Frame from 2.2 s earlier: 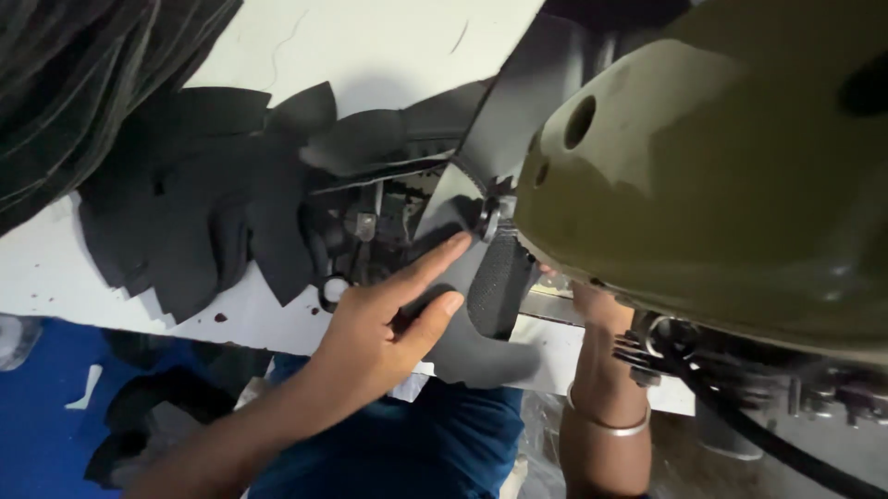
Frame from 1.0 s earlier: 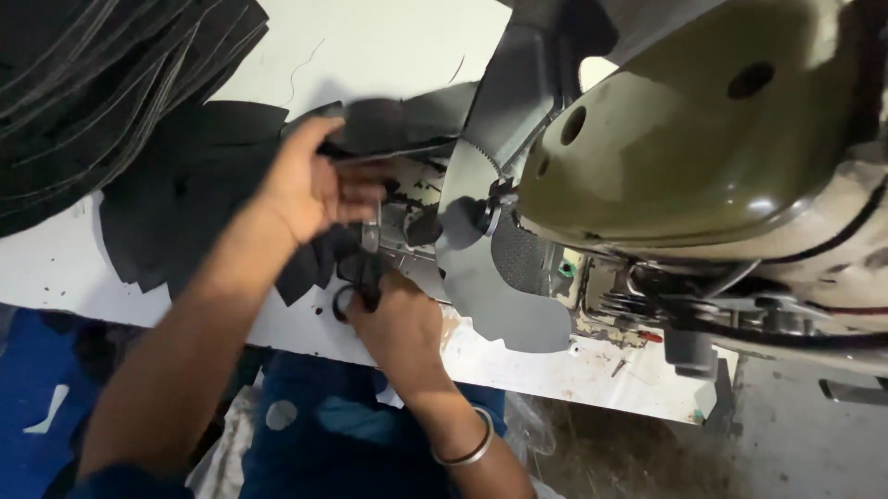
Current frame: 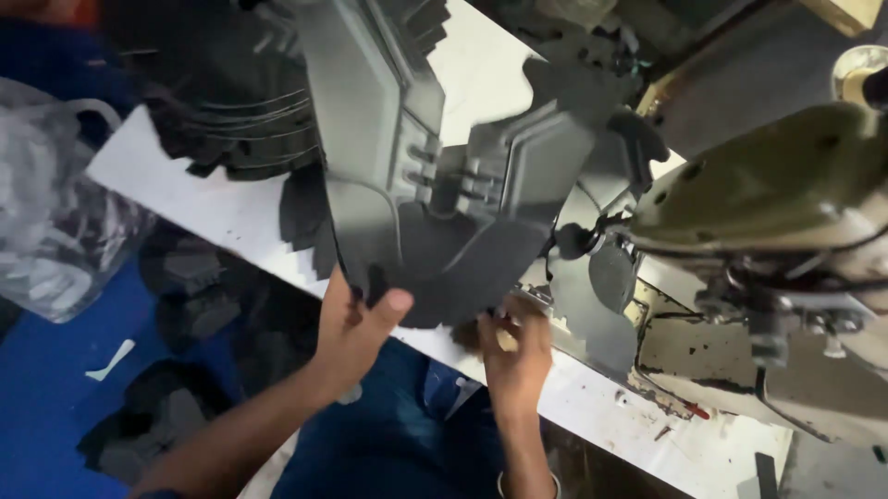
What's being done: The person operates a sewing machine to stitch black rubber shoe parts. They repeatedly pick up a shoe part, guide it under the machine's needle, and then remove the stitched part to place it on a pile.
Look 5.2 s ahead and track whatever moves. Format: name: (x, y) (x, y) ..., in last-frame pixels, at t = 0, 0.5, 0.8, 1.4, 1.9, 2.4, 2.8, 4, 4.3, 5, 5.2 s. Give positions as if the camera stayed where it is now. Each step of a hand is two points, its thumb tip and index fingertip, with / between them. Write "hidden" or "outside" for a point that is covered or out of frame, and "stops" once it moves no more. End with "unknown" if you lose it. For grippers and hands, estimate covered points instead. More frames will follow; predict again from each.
black shoe upper with toe cap: (444, 187) outside outside outside (465, 476) outside outside (359, 267) hidden hidden hidden
black shoe upper with toe cap: (604, 222) (604, 222) (604, 222) (604, 222) (604, 222) (604, 222) (604, 222) (604, 222) (604, 222) (594, 217) (590, 236)
metal scissors: (511, 308) (494, 248) stops
left hand: (397, 296)/(386, 242) outside/(418, 469) outside outside/(522, 492) (460, 458)/(453, 423) (495, 441)/(492, 440) (498, 448)/(485, 431) (456, 299)/(422, 290) (501, 259)/(508, 215) (570, 303)/(580, 273) (569, 314)/(586, 286)
right hand: (483, 317)/(507, 304) outside/(569, 498) outside/(551, 489) (546, 494)/(578, 487) outside/(537, 476) (549, 428)/(539, 427) (534, 430)/(527, 427) unknown

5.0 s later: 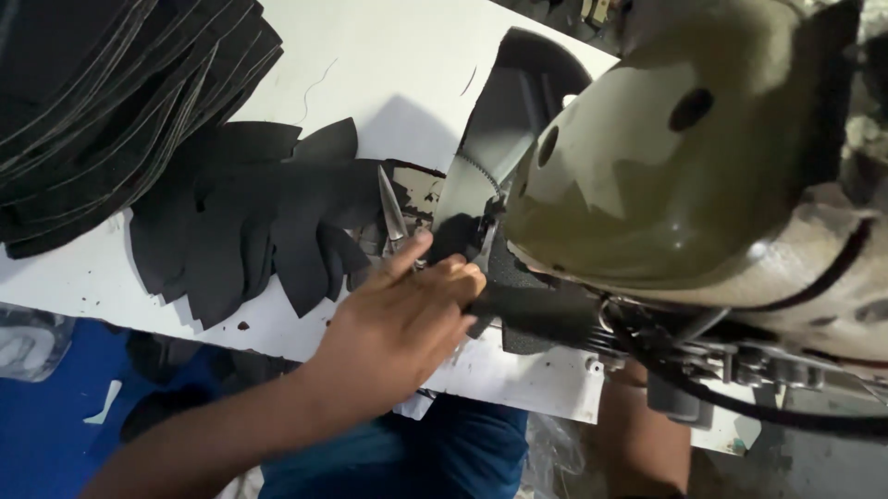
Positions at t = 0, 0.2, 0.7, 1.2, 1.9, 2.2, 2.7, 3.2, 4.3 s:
black shoe upper with toe cap: (502, 180) (504, 204) (504, 222) (514, 267) (510, 317) (514, 326) (509, 318) (506, 311) (519, 141)
left hand: (466, 323)/(470, 283) (470, 336)/(481, 299) (480, 341)/(480, 286) (474, 333)/(481, 283) (461, 353)/(478, 300) (445, 354)/(470, 310) (433, 336)/(458, 301) (456, 282)/(500, 212) (486, 235)/(436, 157)
right hand: (558, 260)/(595, 219) (551, 261)/(586, 221) (534, 268)/(562, 231) (538, 291)/(564, 249) (533, 310)/(548, 315) (526, 339)/(538, 325) (509, 329)/(508, 321) (497, 344)/(534, 309) (688, 314)/(699, 299)

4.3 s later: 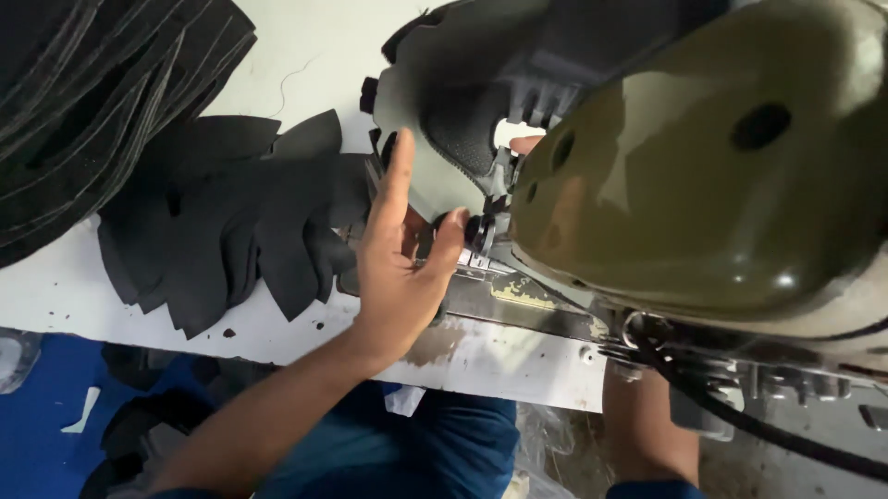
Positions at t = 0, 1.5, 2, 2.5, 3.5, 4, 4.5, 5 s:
black shoe upper with toe cap: (493, 118) (481, 199) stops
black shoe upper: hidden outside hidden hidden (387, 370) (384, 387) (380, 389) (391, 386)
curved black toe cap piece: hidden (212, 412) (462, 391) (492, 394) (363, 453) (357, 458) (350, 477) (363, 478)
left hand: (460, 218)/(404, 137) (193, 439)/(223, 402) unknown
right hand: (663, 288)/(674, 273) (356, 437)/(363, 374) (447, 408)/(447, 382) (476, 414)/(484, 385) (370, 460)/(383, 392) (359, 452)/(373, 386) (366, 494)/(382, 419) outside/(393, 476)

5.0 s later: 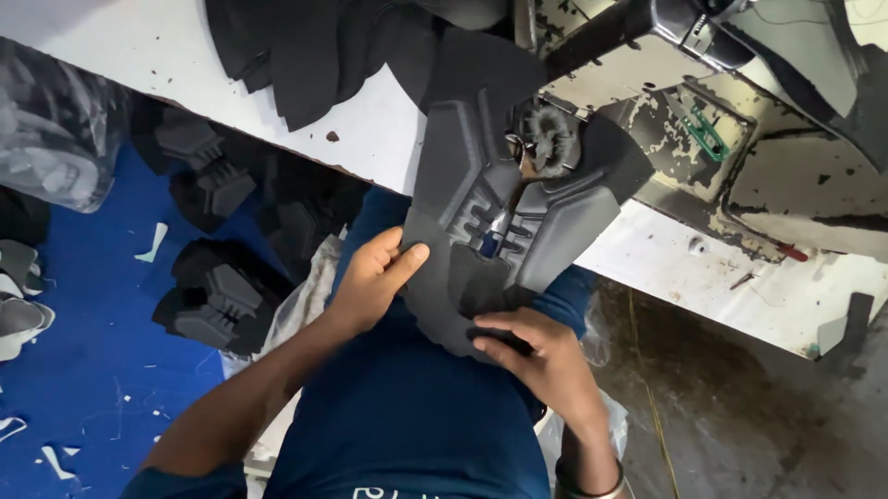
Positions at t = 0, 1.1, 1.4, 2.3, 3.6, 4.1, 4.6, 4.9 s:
black shoe upper with toe cap: (812, 62) (812, 62) (812, 62) (812, 62) (812, 62) outside outside outside
black shoe upper: (499, 222) (694, 316) (698, 177) (684, 53) outside stops
curved black toe cap piece: (447, 322) (527, 358) (554, 199) outside outside outside stops
metal scissors: (519, 141) (519, 141) (519, 141) (519, 141) (519, 141) (554, 72) outside outside
left hand: (423, 252)/(430, 257) (523, 337)/(554, 301) (596, 176)/(638, 136) outside (669, 43)/outside outside outside (589, 106)/(643, 10)
right hand: (479, 348)/(479, 322) (548, 331)/(584, 296) (639, 232)/(663, 206) (665, 106)/(654, 107) (582, 238)/(605, 231) (503, 188)/(506, 193) (518, 88)/(516, 95) (540, 168)/(545, 153)

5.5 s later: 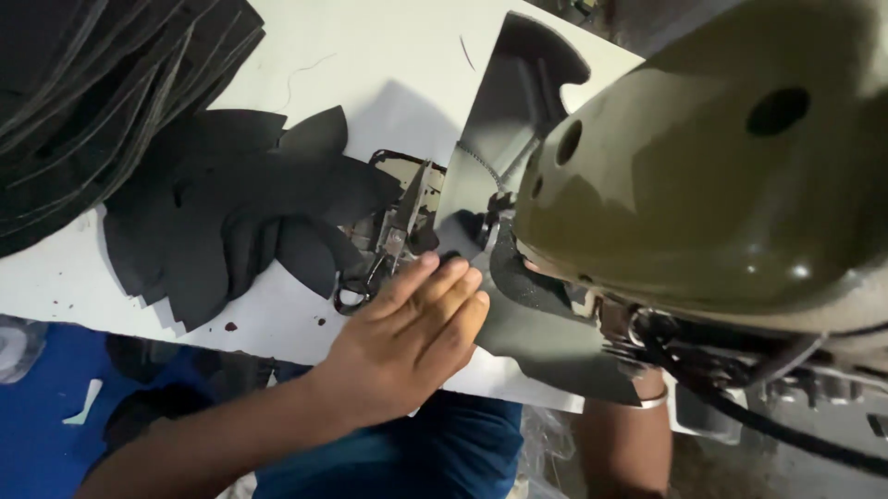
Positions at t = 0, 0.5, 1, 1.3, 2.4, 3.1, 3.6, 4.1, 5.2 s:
black shoe upper: (516, 187) (524, 197) (521, 255) (510, 272) (510, 312) (518, 300) (532, 218) (531, 92) (534, 174)
curved black toe cap piece: (499, 319) (509, 295) (514, 314) (504, 326) (463, 279) (485, 228) (474, 142) (448, 96) (422, 160)
left hand: (468, 328)/(479, 295) (489, 327)/(486, 273) (484, 327)/(484, 281) (468, 335)/(478, 293) (429, 316)/(465, 283) (471, 249)/(514, 177) (483, 223)/(479, 121) (493, 190)/(437, 94) (355, 424)/(348, 405)
right hand: (579, 244)/(594, 210) (565, 260)/(583, 230) (554, 279)/(574, 252) (525, 279)/(548, 257) (508, 316)/(512, 314) (501, 315)/(537, 281) (598, 261)/(603, 235) (779, 253)/(760, 232) (408, 369)/(406, 347)

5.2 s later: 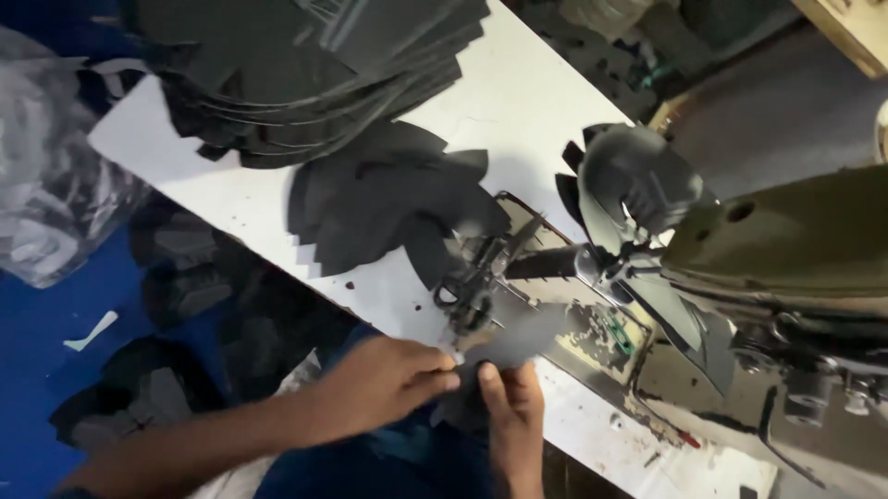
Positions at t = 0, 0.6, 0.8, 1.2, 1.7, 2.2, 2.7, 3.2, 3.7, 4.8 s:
black shoe upper: (319, 28) (398, 229) (415, 275) (445, 350) (462, 362) (463, 376) (460, 376) (461, 377) (489, 384) (594, 359)
curved black toe cap piece: (499, 358) (518, 400) (541, 419) (628, 469) (409, 439) (397, 442) (393, 448) (405, 458) (421, 477) (496, 363)
right hand: (485, 367)/(483, 352) (504, 415)/(507, 394) (525, 432)/(536, 408) (620, 474)/(620, 462) (420, 448)/(446, 397) (401, 440)/(426, 392) (412, 482)/(437, 420) outside/(440, 476) (475, 484)/(499, 439) (584, 382)/(597, 372)

